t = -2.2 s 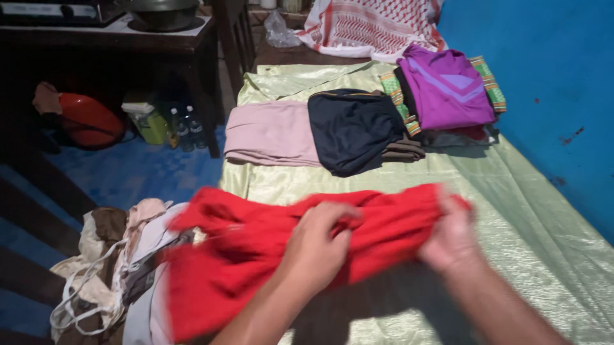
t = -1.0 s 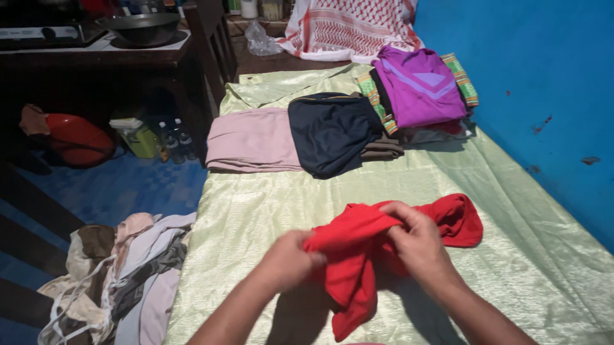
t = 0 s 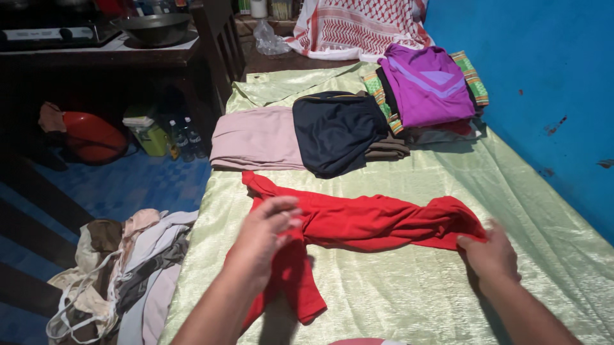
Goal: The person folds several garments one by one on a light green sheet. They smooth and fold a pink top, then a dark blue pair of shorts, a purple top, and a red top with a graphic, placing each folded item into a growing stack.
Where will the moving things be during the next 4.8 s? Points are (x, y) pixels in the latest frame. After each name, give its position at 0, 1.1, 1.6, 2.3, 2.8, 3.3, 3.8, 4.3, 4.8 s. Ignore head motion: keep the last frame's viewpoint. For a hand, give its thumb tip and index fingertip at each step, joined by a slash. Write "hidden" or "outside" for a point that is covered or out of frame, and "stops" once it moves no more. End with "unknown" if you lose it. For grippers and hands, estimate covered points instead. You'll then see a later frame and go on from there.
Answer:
red T-shirt with yellow graphic: (331, 225) (292, 234) (328, 244) (358, 231) (384, 236) (384, 217) (361, 216) (407, 222) (444, 252)
left hand: (291, 217)/(298, 205) (365, 228)/(371, 235) (345, 207)/(348, 214) (295, 167)/(298, 178) (389, 244)/(357, 178) (289, 208)/(301, 202) (481, 227)/(528, 217) (393, 218)/(383, 194) (438, 278)/(461, 272)
right hand: (457, 235)/(482, 220) (369, 222)/(370, 232) (375, 218)/(372, 221) (489, 186)/(473, 182) (459, 148)/(439, 142) (572, 152)/(555, 144) (390, 247)/(384, 254) (383, 191)/(366, 195) (394, 148)/(373, 146)

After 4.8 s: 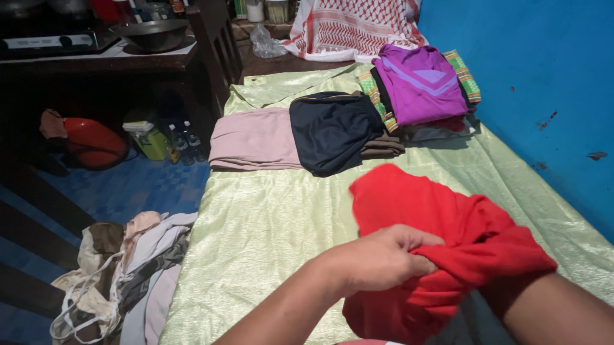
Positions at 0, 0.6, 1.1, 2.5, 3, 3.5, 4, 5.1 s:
red T-shirt with yellow graphic: (441, 244) (396, 237) (356, 217) (380, 226) (359, 233) (350, 239) (344, 237) (351, 263)
left hand: (436, 269)/(458, 263) (350, 180)/(357, 180) (236, 201)/(257, 190) (339, 200)/(337, 201) (348, 158)/(361, 167) (342, 157)/(356, 171) (265, 166)/(293, 171) (337, 209)/(360, 221)
right hand: (391, 145)/(371, 143) (383, 197)/(361, 195) (533, 154)/(514, 151) (438, 128)/(433, 137) (387, 178)/(375, 186) (371, 201)/(356, 186) (385, 195)/(383, 205) (364, 207)/(362, 220)

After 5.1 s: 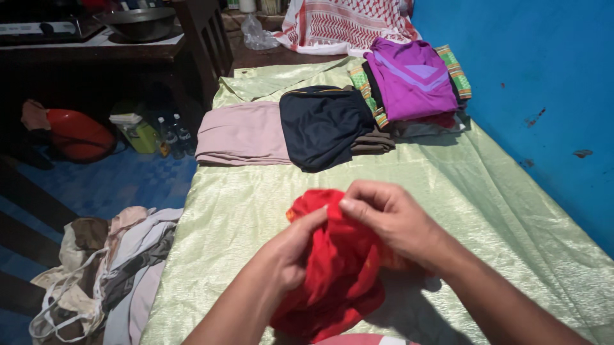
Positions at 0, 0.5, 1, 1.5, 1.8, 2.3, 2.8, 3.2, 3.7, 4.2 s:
red T-shirt with yellow graphic: (336, 259) (378, 249) (342, 239) (380, 217) (348, 254) (345, 92) (345, 209) (349, 207) (346, 204) (350, 207)
left hand: (323, 205)/(346, 216) (400, 214)/(409, 221) (300, 183)/(318, 188) (258, 153)/(271, 153) (274, 186)/(287, 190) (240, 61)/(252, 42) (235, 274)/(246, 259) (239, 281)/(251, 268) (226, 282)/(236, 270) (230, 283)/(240, 271)
right hand: (349, 202)/(347, 216) (351, 259)/(336, 259) (431, 171)/(414, 177) (544, 122)/(519, 137) (421, 263)/(413, 249) (551, 84)/(554, 73) (492, 267)/(489, 260) (486, 234)/(489, 229) (445, 240)/(446, 225) (502, 221)/(503, 220)

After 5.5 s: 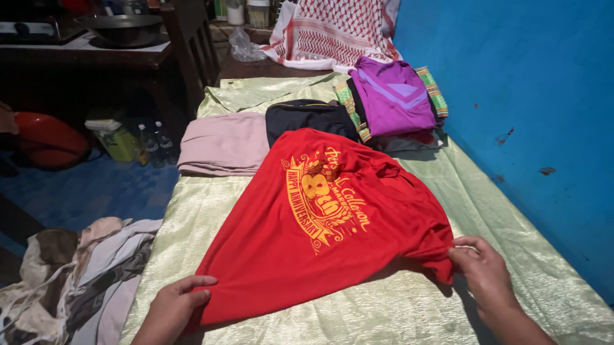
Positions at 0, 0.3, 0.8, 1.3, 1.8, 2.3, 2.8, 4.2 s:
red T-shirt with yellow graphic: (326, 220) (327, 221) (328, 221) (330, 226) (332, 218) (338, 223) (333, 220) (349, 257)
left hand: (208, 293)/(214, 283) (205, 289)/(214, 283) (204, 292)/(213, 286) (201, 289)/(210, 285) (202, 289)/(212, 285) (202, 287)/(211, 284) (205, 296)/(209, 285) (273, 209)/(295, 211)
right hand: (452, 254)/(454, 250) (442, 268)/(445, 266) (506, 277)/(507, 281) (426, 280)/(437, 267) (502, 264)/(505, 262) (496, 284)/(499, 271) (435, 290)/(439, 269) (396, 195)/(392, 203)

